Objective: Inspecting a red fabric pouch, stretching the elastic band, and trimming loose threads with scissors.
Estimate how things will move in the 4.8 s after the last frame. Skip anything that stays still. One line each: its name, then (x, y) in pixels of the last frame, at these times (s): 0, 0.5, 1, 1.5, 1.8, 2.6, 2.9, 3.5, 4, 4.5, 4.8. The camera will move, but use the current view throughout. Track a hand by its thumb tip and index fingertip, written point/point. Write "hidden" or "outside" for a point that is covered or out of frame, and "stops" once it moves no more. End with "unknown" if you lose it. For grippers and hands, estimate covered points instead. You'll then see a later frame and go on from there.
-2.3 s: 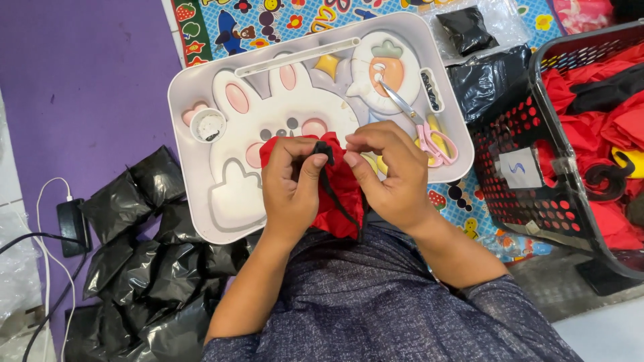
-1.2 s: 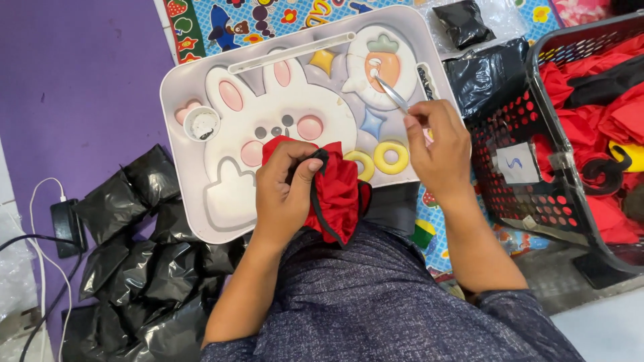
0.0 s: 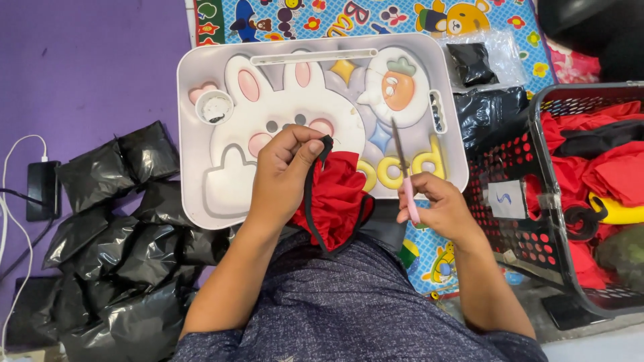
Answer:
red fabric pouch with black elastic: (333, 196) (332, 196) (330, 197) (331, 197) (331, 197) (327, 194) (330, 201) (329, 202) (350, 203) (344, 200) (342, 196)
pink-handled scissors: (406, 175) (380, 174) (381, 173) (385, 172) (385, 172) (430, 141) (425, 152) (414, 137) (416, 132) stops
left hand: (321, 140)/(327, 138) (317, 141)/(327, 140) (314, 139)/(328, 144) (313, 140)/(326, 146) (312, 141)/(324, 149) (320, 154)/(327, 139) (329, 167)/(319, 163) (325, 163)/(323, 166) (325, 177)/(337, 177) (311, 174)/(325, 177) (319, 162)/(329, 152)
right hand: (395, 215)/(401, 191) (385, 211)/(394, 188) (404, 200)/(401, 182) (407, 200)/(407, 183) (408, 201)/(408, 183) (440, 178)/(446, 163) (433, 180)/(439, 169) (423, 166)/(425, 159) (380, 165)/(377, 165) (371, 160)/(370, 160) (354, 161)/(356, 155)

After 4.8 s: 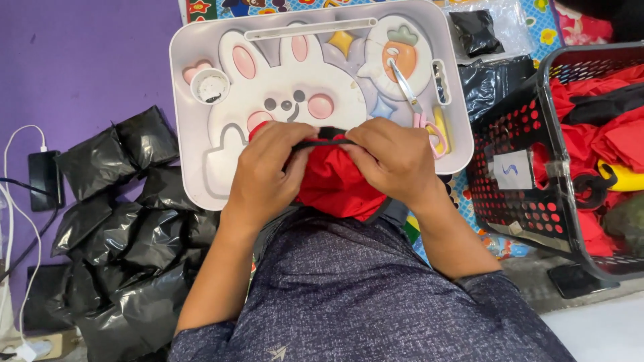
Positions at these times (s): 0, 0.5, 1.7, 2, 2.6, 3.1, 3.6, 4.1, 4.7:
red fabric pouch with black elastic: (333, 177) (324, 145) (315, 156) (318, 160) (324, 158) (322, 159) (319, 163) (308, 117) (305, 151)
white bunny-print tray table: (319, 102) (319, 102) (308, 106) (310, 118) (312, 115) (309, 120) (312, 132) (319, 123) (319, 123)
left hand: (307, 141)/(318, 130) (297, 135)/(289, 127) (187, 193)/(181, 182) (203, 212)/(190, 200) (326, 155)/(336, 149) (303, 151)/(312, 138) (305, 149)/(310, 141) (257, 63)/(281, 67) (271, 131)/(286, 128)
right hand: (345, 139)/(347, 132) (373, 136)/(375, 129) (379, 138)/(376, 140) (380, 142)/(380, 146) (353, 153)/(355, 152) (462, 144)/(462, 142) (465, 171)/(463, 174) (355, 182)/(361, 143) (378, 147)/(370, 136)

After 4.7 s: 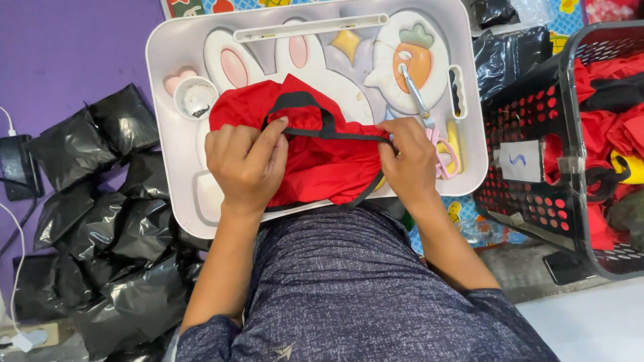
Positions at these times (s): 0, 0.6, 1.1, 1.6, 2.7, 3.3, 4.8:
red fabric pouch with black elastic: (305, 144) (306, 144) (303, 146) (302, 125) (294, 130) (258, 124) (282, 139)
left hand: (267, 123)/(283, 120) (288, 134)/(292, 123) (324, 170)/(321, 152) (294, 115)/(261, 83) (270, 133)/(241, 125) (169, 153)/(109, 124) (198, 162)/(201, 136)
right hand: (385, 136)/(377, 125) (366, 131)/(366, 139) (367, 126)/(371, 138) (323, 203)/(333, 163) (373, 139)/(380, 149) (391, 126)/(409, 134) (389, 111)/(386, 119)

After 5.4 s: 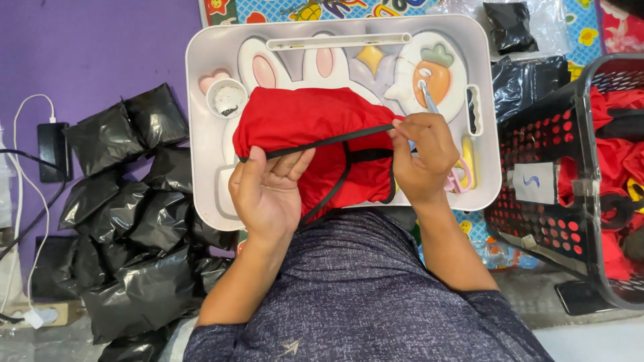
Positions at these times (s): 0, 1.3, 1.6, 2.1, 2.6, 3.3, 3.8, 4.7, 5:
red fabric pouch with black elastic: (317, 139) (322, 135) (343, 140) (329, 136) (296, 119) (302, 113) (314, 106) (308, 108) (313, 104)
left hand: (253, 154)/(267, 150) (248, 114)/(253, 108) (302, 122)/(301, 111) (273, 107)/(264, 101) (300, 121)/(288, 101) (261, 117)/(263, 112) (270, 92)/(267, 94) (303, 116)/(293, 125) (321, 113)/(306, 117)
right hand: (392, 121)/(392, 127) (404, 141)/(401, 146) (387, 140)/(386, 125) (406, 133)/(399, 145) (372, 144)/(386, 130) (427, 134)/(422, 139) (457, 145)/(456, 144) (452, 83)/(487, 17) (458, 82)/(482, 21)

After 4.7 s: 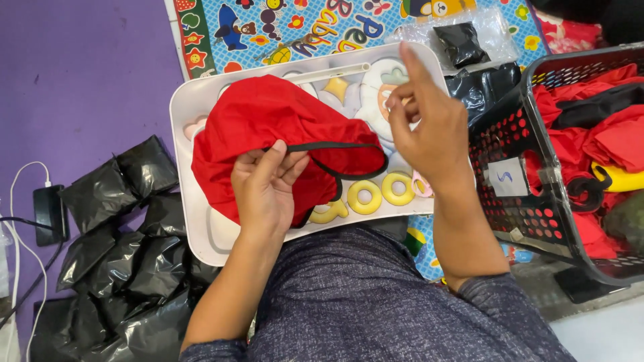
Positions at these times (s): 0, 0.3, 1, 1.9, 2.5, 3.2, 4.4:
red fabric pouch with black elastic: (279, 139) (282, 134) (306, 148) (313, 158) (317, 162) (302, 170) (305, 166)
left hand: (275, 146)/(268, 155) (289, 141)/(278, 146) (276, 143)/(272, 134) (312, 153)/(317, 139) (308, 170)/(310, 157) (308, 168)/(306, 159) (308, 164)/(309, 150)
right hand: (396, 102)/(406, 47) (397, 99)/(401, 51) (368, 137)/(364, 136) (376, 133)/(372, 134) (388, 110)/(382, 113) (333, 158)/(330, 146) (323, 169)/(336, 143)

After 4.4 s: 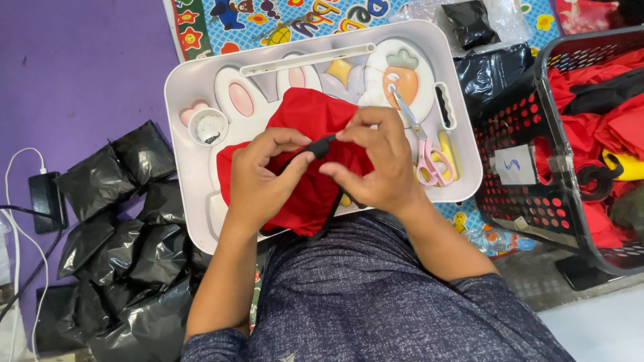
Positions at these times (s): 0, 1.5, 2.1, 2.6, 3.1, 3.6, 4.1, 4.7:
red fabric pouch with black elastic: (304, 159) (307, 173) (306, 175) (305, 175) (304, 169) stops
left hand: (308, 156)/(308, 142) (318, 160)/(323, 159) (310, 154)/(317, 153) (314, 158)/(319, 155) (315, 164)/(315, 178) (308, 161)/(306, 178) (310, 154)/(308, 171) (323, 159)/(325, 171)
right hand: (322, 162)/(337, 134) (324, 159)/(324, 157) (337, 155)/(329, 153) (335, 147)/(334, 147) (347, 163)/(350, 169) (337, 161)/(340, 170) (323, 168)/(325, 162) (335, 170)/(332, 162)

